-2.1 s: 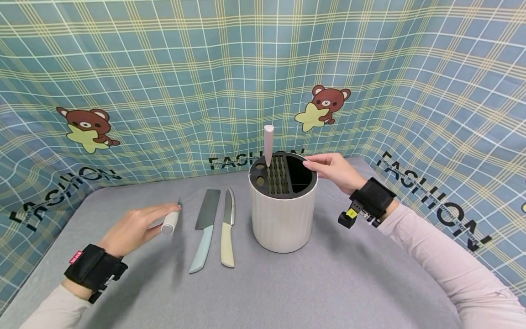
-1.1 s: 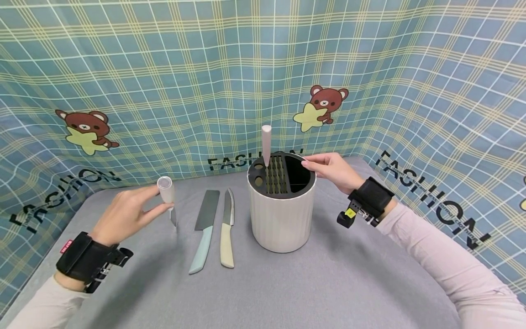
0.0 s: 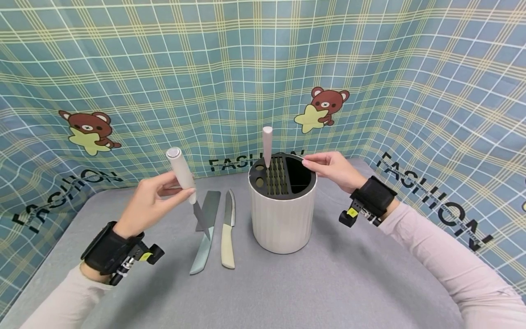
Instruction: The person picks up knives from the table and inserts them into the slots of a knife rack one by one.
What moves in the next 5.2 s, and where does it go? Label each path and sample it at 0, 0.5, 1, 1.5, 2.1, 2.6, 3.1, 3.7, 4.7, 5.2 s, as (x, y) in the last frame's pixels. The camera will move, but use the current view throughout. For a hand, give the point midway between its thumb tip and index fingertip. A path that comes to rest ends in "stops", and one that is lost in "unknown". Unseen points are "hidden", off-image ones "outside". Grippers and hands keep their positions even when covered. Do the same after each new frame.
white-handled chef's knife: (192, 196) (201, 197) (212, 198) (223, 199) (241, 202) (248, 203) (251, 202) (252, 201) (280, 173) (300, 160)
left hand: (191, 183) (202, 182) (214, 183) (226, 185) (246, 185) (257, 187) (258, 188) (256, 187) (248, 175) (249, 176)
right hand: (305, 161) (304, 142) (283, 148) (267, 157) (253, 165) (246, 172) (246, 175) (248, 169) (295, 139) (324, 124)

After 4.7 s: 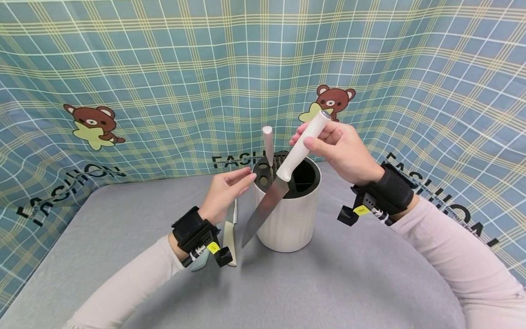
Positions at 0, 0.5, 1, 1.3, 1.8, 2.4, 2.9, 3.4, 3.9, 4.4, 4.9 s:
white-handled chef's knife: (285, 172) (306, 159) (330, 145) (339, 141) (356, 135) (366, 130) (361, 119) (346, 108) (334, 114) (321, 125) (305, 142)
right hand: (302, 137) (332, 123) (364, 109) (377, 106) (398, 105) (410, 102) (404, 85) (383, 61) (365, 65) (345, 82) (324, 106)

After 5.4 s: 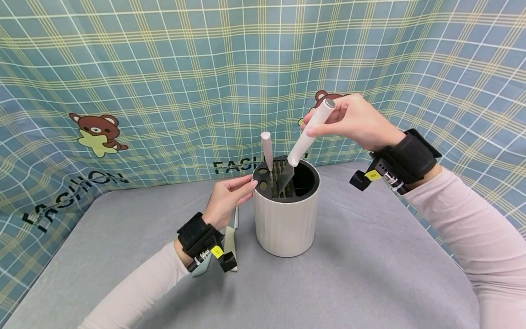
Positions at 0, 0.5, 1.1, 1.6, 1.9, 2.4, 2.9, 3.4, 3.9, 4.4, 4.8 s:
white-handled chef's knife: (294, 159) (286, 170) (280, 180) (279, 183) stops
light blue-handled cleaver: (202, 267) (202, 267) (202, 267) (202, 267) (202, 267) (202, 267) (202, 267) (202, 267) (202, 267) (202, 267) (211, 230)
left hand: (253, 180) (253, 180) (253, 180) (252, 180) (253, 180) (253, 180) (252, 180) (237, 180) (225, 208) (212, 238) (210, 246)
right hand: (307, 129) (298, 144) (288, 157) (293, 156) (315, 145) (319, 164) (316, 170) stops

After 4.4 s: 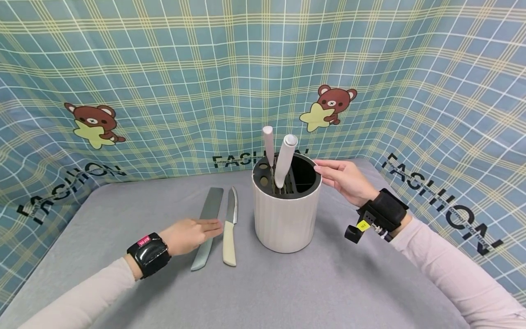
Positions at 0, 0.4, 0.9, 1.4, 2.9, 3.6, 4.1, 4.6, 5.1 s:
light blue-handled cleaver: (210, 227) (211, 226) (211, 226) (215, 222) (207, 203) (211, 201) (218, 200) (228, 201) (241, 206)
left hand: (212, 233) (209, 242) (210, 245) (213, 241) (207, 198) (215, 184) (221, 181) (233, 182) (247, 185)
right hand: (318, 166) (318, 166) (319, 166) (319, 166) (318, 166) (325, 158) (324, 157) (314, 166) (303, 175)

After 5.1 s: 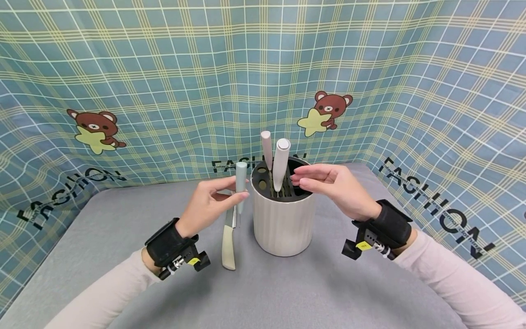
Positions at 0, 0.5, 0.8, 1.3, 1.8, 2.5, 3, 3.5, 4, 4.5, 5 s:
light blue-handled cleaver: (240, 208) (252, 213) (262, 217) (271, 223) (273, 225) (274, 216) (280, 212) (286, 208) (298, 198) (317, 186) (338, 174)
left hand: (246, 188) (259, 192) (271, 197) (283, 204) (283, 207) (275, 205) (246, 179) (253, 175) stops
right hand: (301, 178) (289, 184) (284, 188) (277, 194) (276, 196) (278, 190) (288, 184) (300, 177) (321, 168) (348, 155) (379, 144)

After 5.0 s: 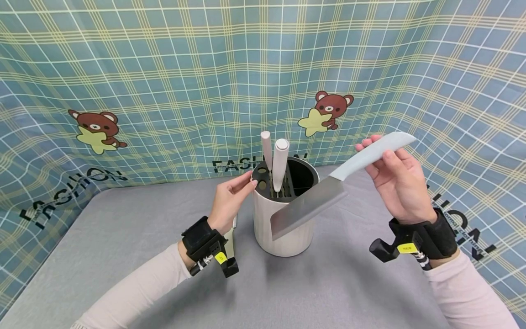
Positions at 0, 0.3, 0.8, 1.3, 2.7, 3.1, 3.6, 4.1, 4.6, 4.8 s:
light blue-handled cleaver: (338, 175) (350, 169) (367, 159) (366, 151) (342, 129) (333, 124) (318, 131) (308, 141) (302, 147) (301, 148)
right hand: (379, 144) (392, 142) (415, 135) (413, 131) (379, 93) (366, 85) (343, 95) (327, 110) (316, 120) (312, 123)

